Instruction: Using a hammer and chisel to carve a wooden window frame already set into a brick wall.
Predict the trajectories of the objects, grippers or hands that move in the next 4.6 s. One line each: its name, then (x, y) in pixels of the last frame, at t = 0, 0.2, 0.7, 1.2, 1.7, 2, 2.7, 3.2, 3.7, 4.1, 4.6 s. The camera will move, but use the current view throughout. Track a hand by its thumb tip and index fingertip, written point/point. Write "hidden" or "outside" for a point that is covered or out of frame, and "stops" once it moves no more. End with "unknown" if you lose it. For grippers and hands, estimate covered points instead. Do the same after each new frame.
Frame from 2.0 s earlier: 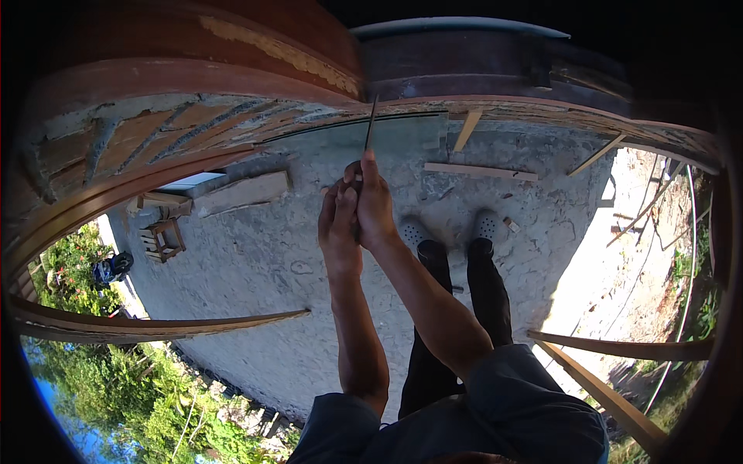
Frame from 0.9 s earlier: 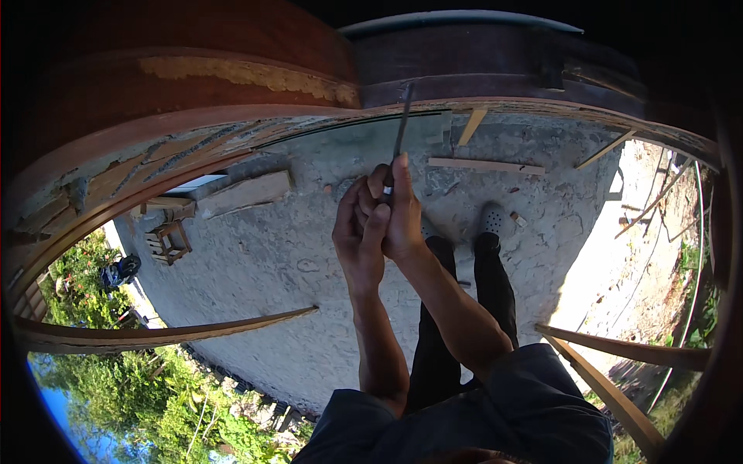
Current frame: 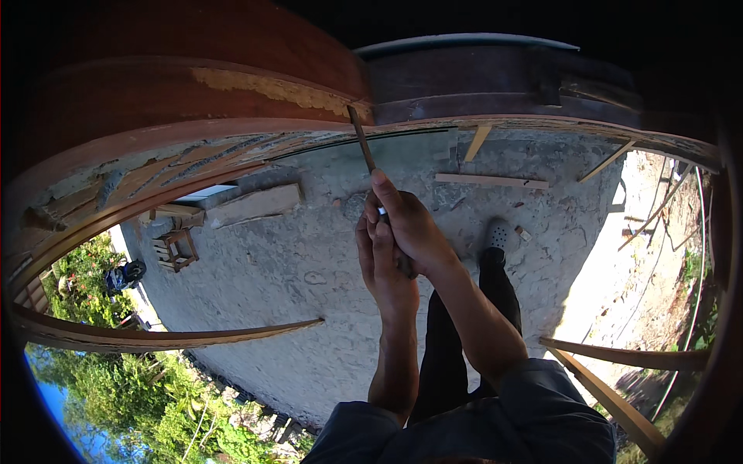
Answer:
wood-handled chisel: (376, 191) (367, 185) (376, 189) (375, 189) (386, 183) (361, 171) (382, 184) (380, 187) (412, 192) (362, 193) (449, 280)
left hand: (371, 229)/(376, 204) (347, 217)/(349, 195) (369, 227)/(370, 206) (370, 227)/(370, 208) (387, 220)/(388, 198) (347, 211)/(347, 191) (376, 220)/(374, 198) (382, 221)/(385, 199) (387, 228)/(383, 200) (351, 236)/(354, 204) (447, 317)/(440, 292)
right hand: (382, 170)/(377, 221) (372, 165)/(357, 213) (368, 169)/(365, 223) (375, 172)/(368, 226) (390, 164)/(388, 219) (370, 160)/(347, 206) (377, 164)/(380, 218) (381, 168)/(387, 225) (404, 171)/(392, 225) (355, 170)/(360, 226) (462, 249)/(440, 273)

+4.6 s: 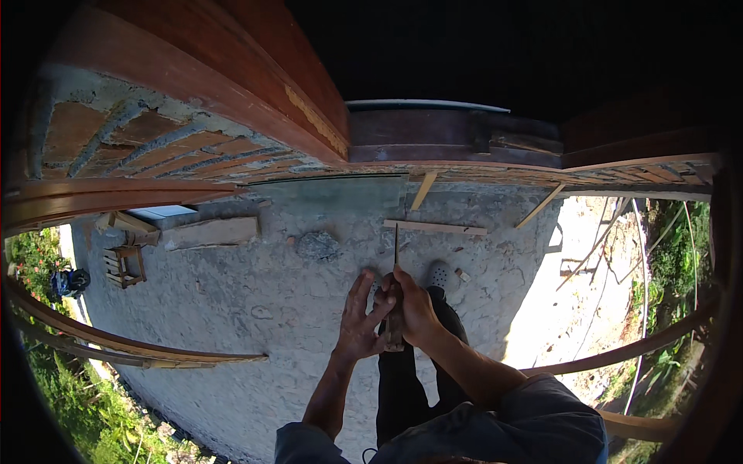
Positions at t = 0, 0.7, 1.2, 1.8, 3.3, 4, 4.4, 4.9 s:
wood-handled chisel: (395, 288) (351, 378) (358, 380) (364, 358) (571, 217) (574, 208) (572, 205) (562, 205)
short steel-headed hammer: (507, 139) (499, 152) (465, 352) (485, 349) (486, 283) (560, 300) (578, 261) (562, 275)
left hand: (394, 320)/(389, 291) (378, 379)/(370, 369) (383, 378)/(376, 373) (393, 363)/(378, 359) (573, 242)/(570, 234) (588, 234)/(576, 220) (591, 224)/(580, 218) (577, 224)/(565, 220)
right hand: (405, 263)/(387, 282) (497, 162)/(502, 148) (456, 352)/(464, 345) (457, 346)/(460, 344) (477, 281)/(479, 277) (558, 286)/(567, 282) (575, 249)/(578, 253) (559, 258)/(560, 264)

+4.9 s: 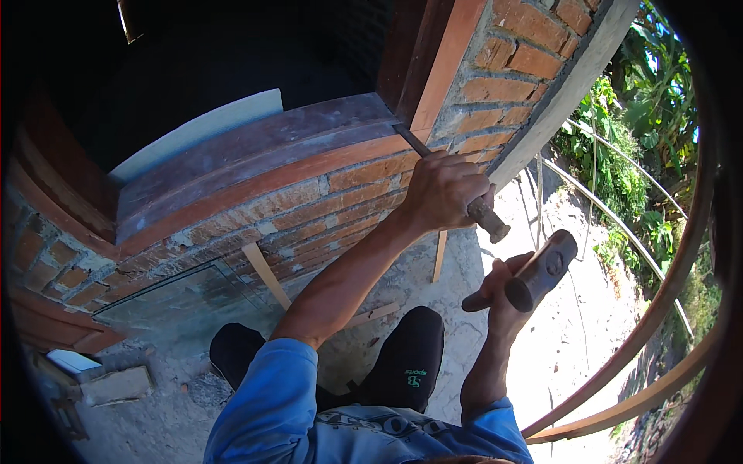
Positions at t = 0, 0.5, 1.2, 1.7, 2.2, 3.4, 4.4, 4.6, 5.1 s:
wood-handled chisel: (452, 180) (451, 175) (447, 179) (443, 181) (422, 197) (412, 186) (429, 182) stops
short steel-headed hammer: (520, 283) (519, 284) (553, 363) (489, 293) (476, 319) (474, 276) (514, 336) (529, 342) (527, 330)
left hand: (493, 192)/(471, 196) (488, 190)/(467, 197) (486, 193)/(468, 197) (475, 188)/(459, 192) (467, 213)/(449, 214) (469, 194)/(444, 206) (476, 188)/(457, 197) (475, 185)/(458, 192) (483, 177)/(459, 195)
right hand: (500, 263)/(506, 271) (493, 267)/(500, 268) (567, 358)/(550, 360) (471, 278)/(478, 281) (456, 308)/(462, 313) (476, 264)/(473, 269) (498, 316)/(508, 313) (515, 318)/(524, 313) (519, 291)/(517, 296)

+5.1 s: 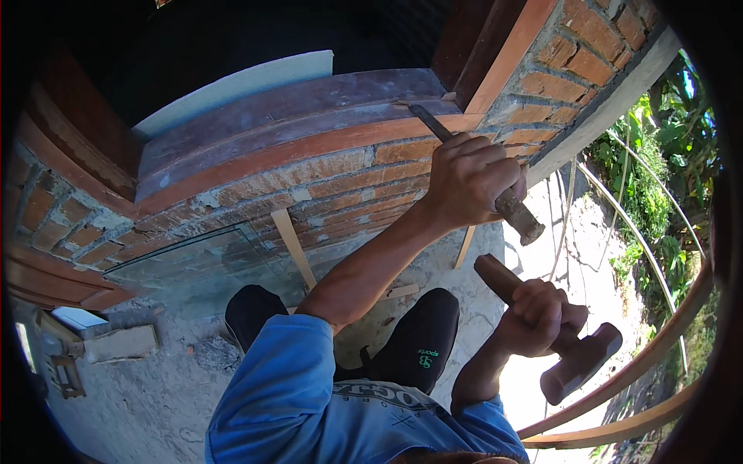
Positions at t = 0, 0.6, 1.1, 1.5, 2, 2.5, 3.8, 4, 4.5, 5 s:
wood-handled chisel: (476, 171) (477, 145) (443, 190) (461, 179) (452, 179) (455, 177) (432, 180) (445, 179) (452, 184) (466, 165)
short steel-headed hammer: (549, 328) (504, 283) (524, 342) (553, 363) (535, 340) (559, 359) (533, 358) (521, 342) (504, 325) (519, 273)
left hand: (525, 170)/(499, 185) (514, 157)/(489, 166) (489, 197)/(463, 206) (511, 187)/(484, 197) (502, 182)/(476, 194) (508, 182)/(482, 194) (477, 181)/(453, 193) (484, 184)/(460, 195) (503, 181)/(481, 189) (516, 168)/(493, 181)
right hand: (547, 289)/(544, 293) (482, 259)/(489, 265) (512, 317)/(517, 319) (552, 343)/(552, 349) (533, 306)/(530, 319) (559, 333)/(557, 338) (532, 320)/(512, 327) (515, 322)/(506, 320) (483, 297)/(490, 303) (510, 261)/(515, 272)

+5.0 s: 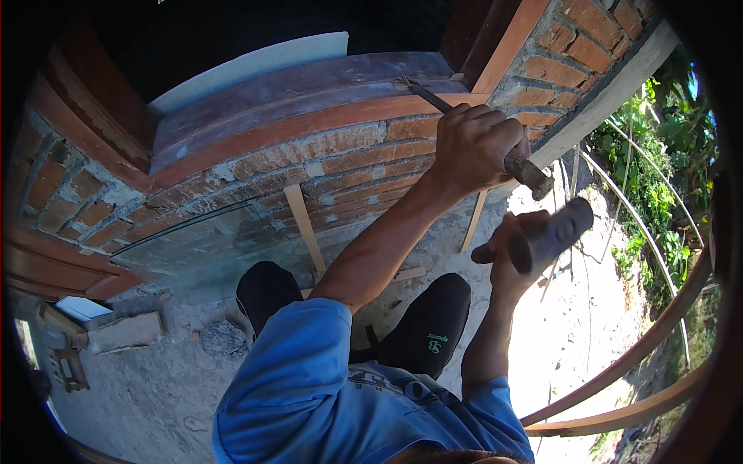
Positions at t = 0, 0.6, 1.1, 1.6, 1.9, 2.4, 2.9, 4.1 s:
wood-handled chisel: (478, 138) (472, 135) (448, 155) (466, 138) (456, 150) (451, 157) (446, 148) (444, 155)
short steel-headed hammer: (529, 242) (495, 255) (524, 320) (555, 278) (566, 327) (529, 309) (495, 237) (544, 330)
left hand: (525, 142)/(504, 153) (505, 139)/(485, 148) (494, 161)/(470, 167) (507, 140)/(486, 150) (503, 151)/(480, 163) (496, 160)/(468, 172) (486, 150)/(461, 161) (489, 151)/(464, 170)
right hand: (521, 231)/(526, 242) (469, 245)/(479, 248) (508, 292)/(515, 296) (538, 248)/(544, 250) (549, 276)/(549, 281) (525, 285)/(526, 291) (480, 224)/(487, 228) (532, 288)/(536, 281)

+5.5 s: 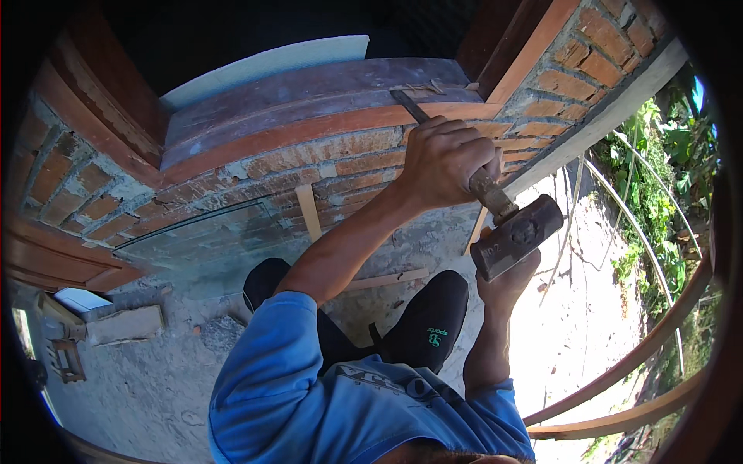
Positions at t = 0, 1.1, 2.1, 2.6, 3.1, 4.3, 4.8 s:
wood-handled chisel: (453, 154) (467, 151) (471, 138) (437, 156) (457, 161) (452, 151) (449, 159)
short steel-headed hammer: (509, 240) (540, 261) (551, 230) (528, 278) (566, 330) (596, 298) (586, 353)
left hand: (500, 164)/(475, 176) (514, 151)/(487, 164) (514, 143)/(494, 149) (488, 154)/(461, 167) (507, 161)/(483, 176) (501, 145)/(477, 161) (495, 157)/(468, 175)
right hand: (478, 239)/(498, 227) (532, 267)/(549, 271) (531, 234)/(551, 230) (508, 258)/(530, 254) (567, 305)/(565, 314) (571, 268)/(576, 254) (597, 352)/(577, 347)

